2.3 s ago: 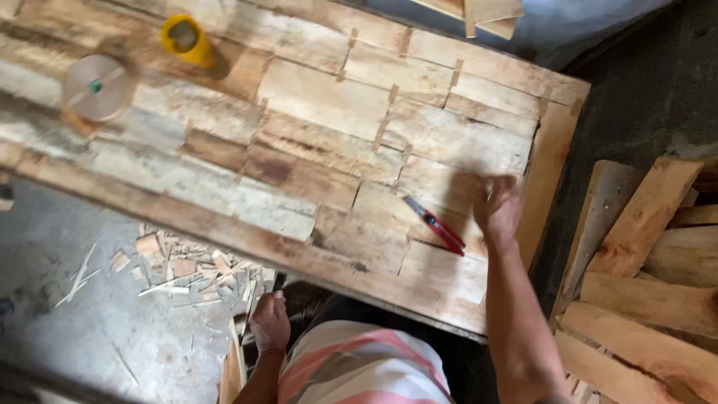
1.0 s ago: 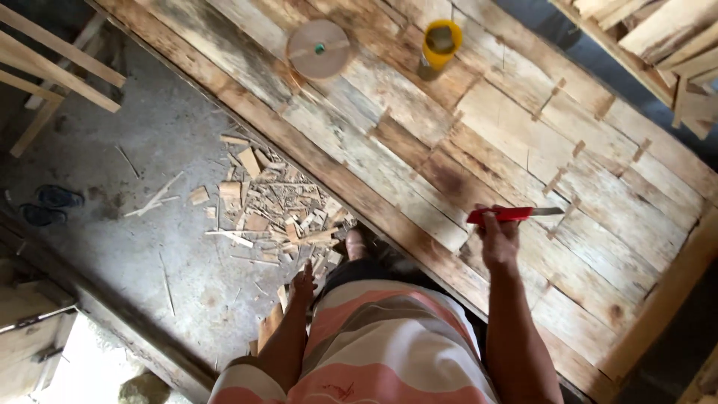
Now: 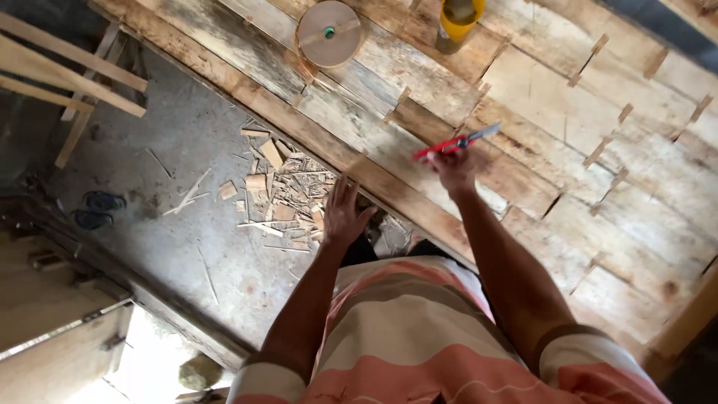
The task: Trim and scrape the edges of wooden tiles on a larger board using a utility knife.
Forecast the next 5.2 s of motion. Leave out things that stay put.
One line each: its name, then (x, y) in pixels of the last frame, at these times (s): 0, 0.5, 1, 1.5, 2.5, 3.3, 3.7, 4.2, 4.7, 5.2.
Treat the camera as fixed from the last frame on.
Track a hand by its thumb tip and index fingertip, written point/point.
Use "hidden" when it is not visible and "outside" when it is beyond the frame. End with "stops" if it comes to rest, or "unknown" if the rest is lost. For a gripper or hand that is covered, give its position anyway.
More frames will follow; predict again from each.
red utility knife: (457, 143) (464, 89) (460, 81) (444, 90) (406, 21) (410, 13) (412, 14) (411, 15) (413, 12) (421, 44)
roll of brown paper tape: (329, 33) (329, 33) (329, 33) (366, 30) outside outside stops
left hand: (373, 208)/(357, 180) (351, 192)/(344, 146) (348, 150)/(341, 124) (367, 71)/(371, 23) (313, 10)/outside (316, 117)/(307, 70) (321, 124)/(316, 78) (328, 131)/(329, 81) stops
right hand: (430, 153)/(431, 154) (441, 97)/(451, 93) (436, 92)/(444, 90) (421, 98)/(425, 95) (387, 35)/(399, 30) (391, 30)/(401, 24) (394, 33)/(401, 26) (397, 29)/(409, 25) (394, 29)/(408, 24) (403, 65)/(408, 55)

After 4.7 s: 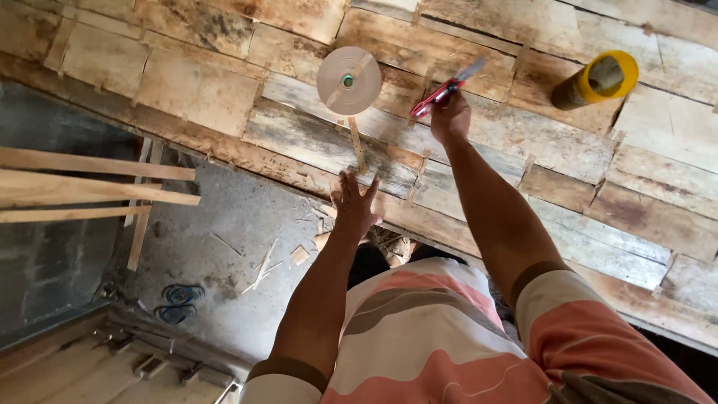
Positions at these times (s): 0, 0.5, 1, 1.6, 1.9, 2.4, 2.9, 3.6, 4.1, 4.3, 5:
red utility knife: (447, 89) (466, 122) (463, 137) (462, 138) (463, 142) (466, 157) (460, 159) (440, 174) (446, 177) (445, 175) (436, 187)
left hand: (383, 220)/(377, 174) (379, 217)/(375, 174) (377, 217)/(374, 177) (377, 216)/(374, 176) (377, 217)/(374, 176) (381, 217)/(375, 174) (376, 211)/(374, 173) (374, 210)/(369, 168) (373, 209)/(367, 166) (373, 208)/(366, 165) (370, 202)/(365, 161)
right hand: (427, 105)/(442, 98) (446, 140)/(451, 131) (443, 147)/(456, 142) (445, 145)/(455, 141) (438, 158)/(451, 151) (439, 165)/(450, 161) (442, 168)/(448, 163) (427, 184)/(431, 182) (419, 185)/(427, 179) (419, 182)/(428, 177) (418, 190)/(424, 188)

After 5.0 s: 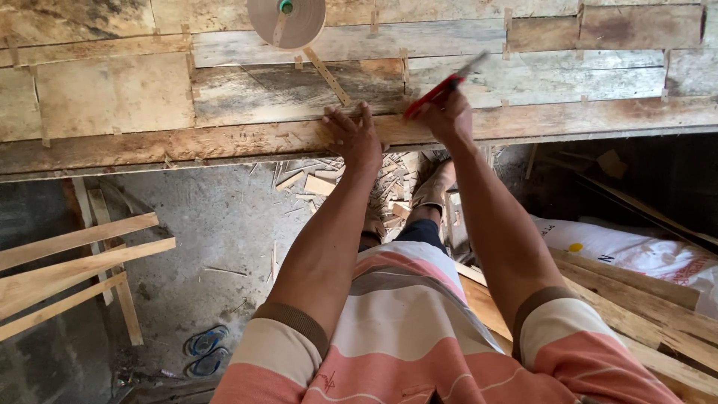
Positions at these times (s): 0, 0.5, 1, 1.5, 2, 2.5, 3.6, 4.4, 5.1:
red utility knife: (447, 86) (439, 80) (449, 70) (439, 84) (450, 80) (448, 75) (555, 82) (556, 85) (552, 26)
left hand: (384, 140)/(361, 99) (374, 136)/(360, 101) (384, 142)/(361, 100) (386, 143)/(361, 99) (391, 143)/(371, 110) (399, 154)/(401, 121) (470, 172)/(467, 118) (475, 160)/(469, 120) (472, 115)/(461, 115)
right hand: (429, 100)/(434, 96) (426, 97)/(434, 87) (424, 91)/(433, 81) (425, 102)/(428, 92) (428, 98)/(437, 87) (433, 93)/(439, 83) (531, 96)/(545, 87) (534, 101)/(538, 94) (526, 49)/(536, 40)

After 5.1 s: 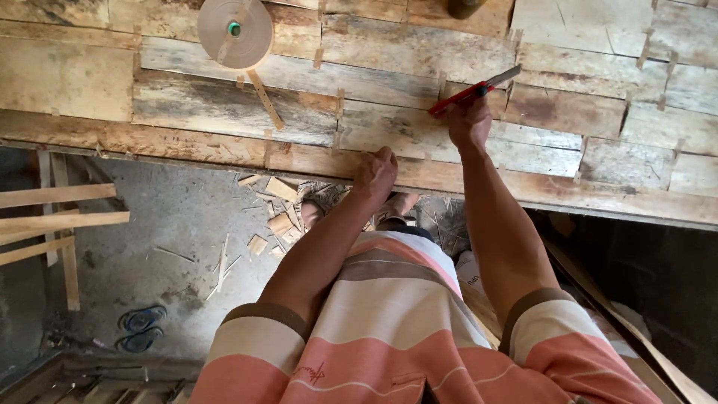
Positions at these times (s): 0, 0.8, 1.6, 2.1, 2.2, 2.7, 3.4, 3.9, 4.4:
red utility knife: (476, 91) (482, 98) (475, 96) (485, 86) (488, 77) (480, 68) (488, 62) (474, 65) (472, 71)
left hand: (393, 159)/(384, 157) (393, 161)/(387, 161) (394, 162)/(389, 164) (383, 179)/(381, 164) (393, 165)/(386, 162) (396, 166)/(390, 168) (385, 182)/(386, 164) (394, 168)/(385, 167) (384, 176)/(376, 168)
right hand: (452, 107)/(462, 100) (458, 111)/(469, 104) (452, 112)/(460, 105) (464, 94)/(467, 93) (463, 87)/(473, 81) (461, 80)/(472, 74) (463, 72)/(472, 69) (457, 79)/(467, 70) (453, 86)/(460, 80)

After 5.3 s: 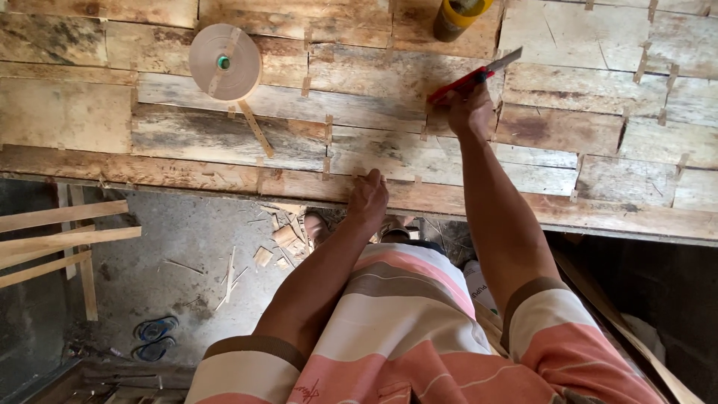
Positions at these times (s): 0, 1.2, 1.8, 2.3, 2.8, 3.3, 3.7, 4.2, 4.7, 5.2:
red utility knife: (476, 76) (546, 86) (534, 95) (537, 90) (531, 87) (547, 83) (545, 79) (554, 87) (538, 101) (532, 139)
left hand: (383, 180)/(376, 176) (368, 194)/(371, 178) (379, 192)/(369, 188) (383, 182)/(371, 181) (372, 196)/(373, 182) (386, 188)/(374, 188) (381, 198)/(379, 183) (386, 185)/(375, 189) (386, 190)/(374, 185) (386, 201)/(373, 188)
right hand: (450, 93)/(461, 80) (535, 87)/(525, 98) (519, 102)/(523, 102) (521, 101)/(522, 95) (530, 88)/(515, 95) (530, 94)/(531, 91) (520, 96)/(528, 89) (526, 102)/(545, 91) (518, 118)/(523, 111) (509, 147)/(522, 140)

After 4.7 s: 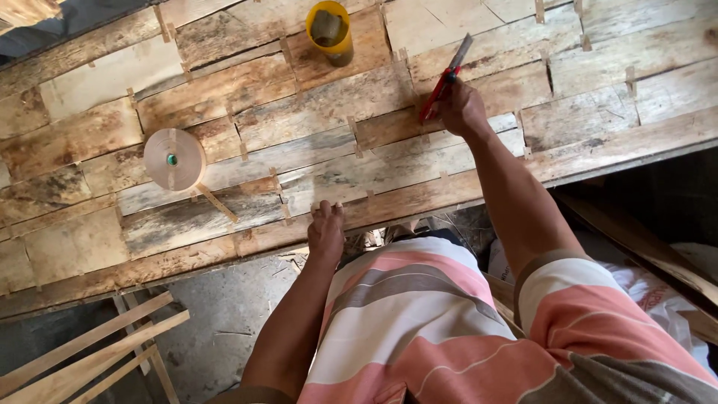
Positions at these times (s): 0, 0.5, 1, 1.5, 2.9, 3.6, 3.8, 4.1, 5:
red utility knife: (447, 79) (457, 114) (451, 113) (459, 98) (482, 146) (491, 147) (493, 151) (482, 146) (571, 140)
left hand: (342, 211)/(333, 210) (349, 221)/(334, 212) (404, 189)/(405, 151) (406, 190)/(404, 151) (413, 221)/(413, 166) (404, 219)/(410, 167) (403, 215)/(409, 168) (401, 211)/(410, 168) (406, 209)/(407, 171)
right hand: (436, 101)/(439, 92) (438, 129)/(448, 119) (433, 133)/(441, 125) (437, 111)/(447, 103) (463, 148)/(471, 146) (466, 153)/(479, 150) (461, 158)/(474, 152) (465, 149)/(474, 147) (539, 138)/(554, 137)

